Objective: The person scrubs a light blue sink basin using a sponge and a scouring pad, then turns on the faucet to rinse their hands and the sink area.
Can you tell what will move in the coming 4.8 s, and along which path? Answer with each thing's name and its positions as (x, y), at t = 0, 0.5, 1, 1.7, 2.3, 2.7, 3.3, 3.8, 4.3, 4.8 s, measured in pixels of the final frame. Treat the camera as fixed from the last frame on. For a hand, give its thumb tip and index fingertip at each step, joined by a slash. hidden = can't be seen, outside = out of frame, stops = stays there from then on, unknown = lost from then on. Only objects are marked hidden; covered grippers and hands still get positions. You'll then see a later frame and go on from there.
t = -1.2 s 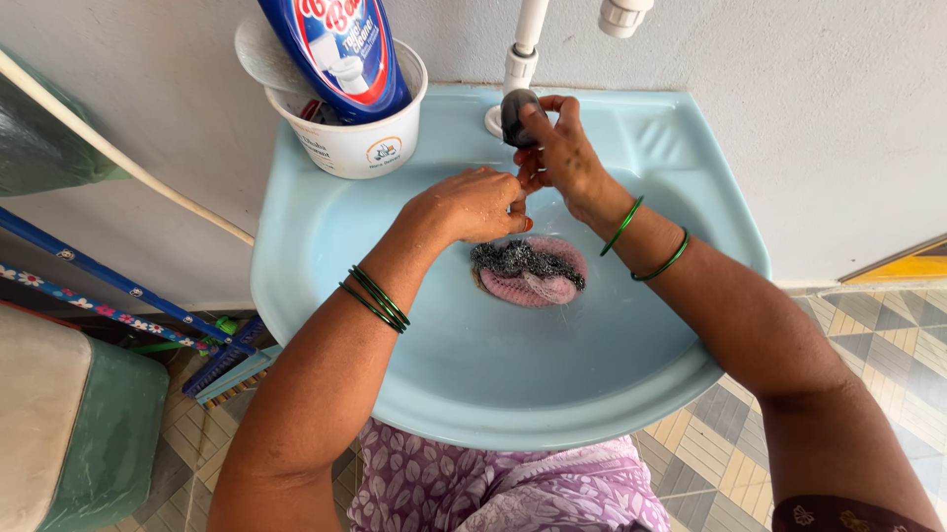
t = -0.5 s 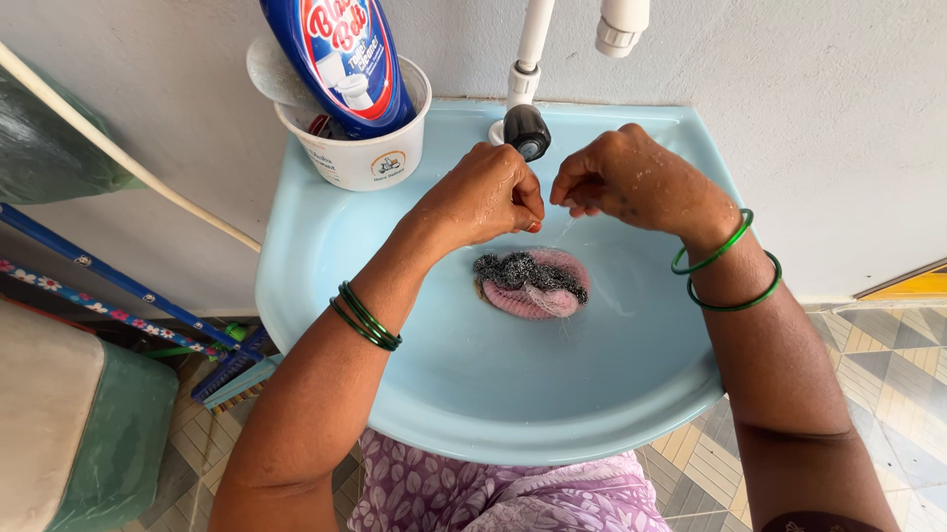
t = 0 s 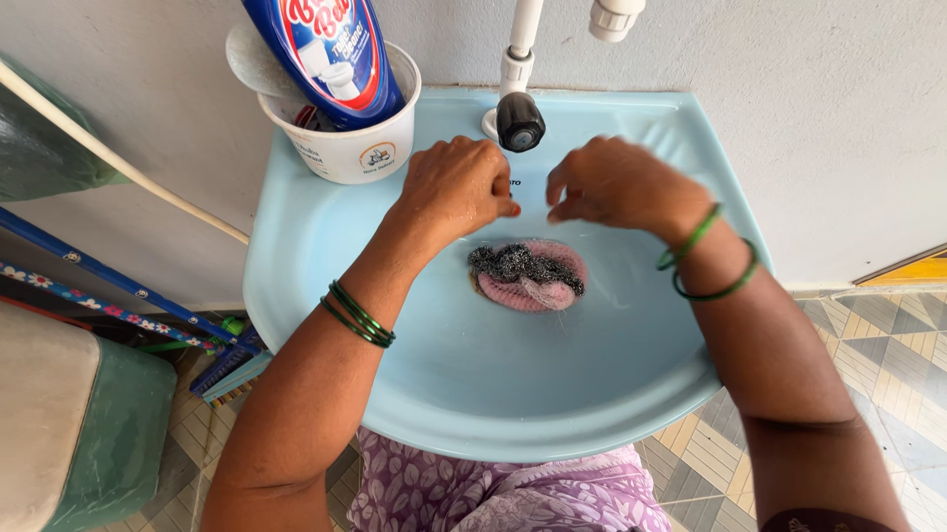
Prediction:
pink sponge with steel scouring pad: (527, 273) (453, 311) (444, 272) (548, 334) (543, 340) (542, 349) (548, 329) (541, 341) (537, 347) (548, 338)
left hand: (513, 211)/(499, 202) (509, 173)/(490, 179) (512, 177)/(487, 181) (512, 174)/(487, 180) (512, 181)/(488, 187) (515, 183)/(492, 189) (520, 175)/(494, 176) (532, 167)/(505, 159) (534, 171)/(507, 159) (540, 167)/(511, 146)
right hand: (550, 221)/(552, 206) (459, 310)/(439, 278) (442, 274)/(435, 241) (535, 336)/(526, 328) (543, 331)/(521, 315) (543, 334)/(524, 315) (540, 326)/(522, 306) (536, 337)/(515, 315) (535, 342)/(513, 319) (543, 335)/(528, 316)

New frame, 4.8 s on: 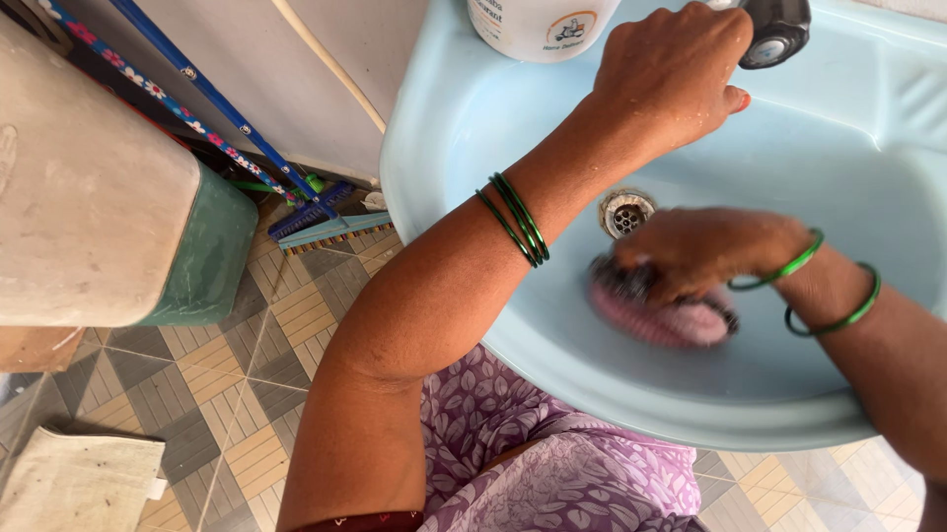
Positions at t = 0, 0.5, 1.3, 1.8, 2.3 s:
pink sponge with steel scouring pad: (663, 306) (681, 285) (683, 275) (658, 294) (768, 285)
left hand: (746, 96)/(720, 58) (745, 99)/(719, 59) (755, 98)/(737, 55) (729, 105)/(698, 84) (665, 129)/(662, 116)
right hand: (661, 302)/(646, 275) (672, 280)/(659, 259) (681, 269)/(656, 239) (666, 290)/(647, 262) (830, 233)/(843, 194)

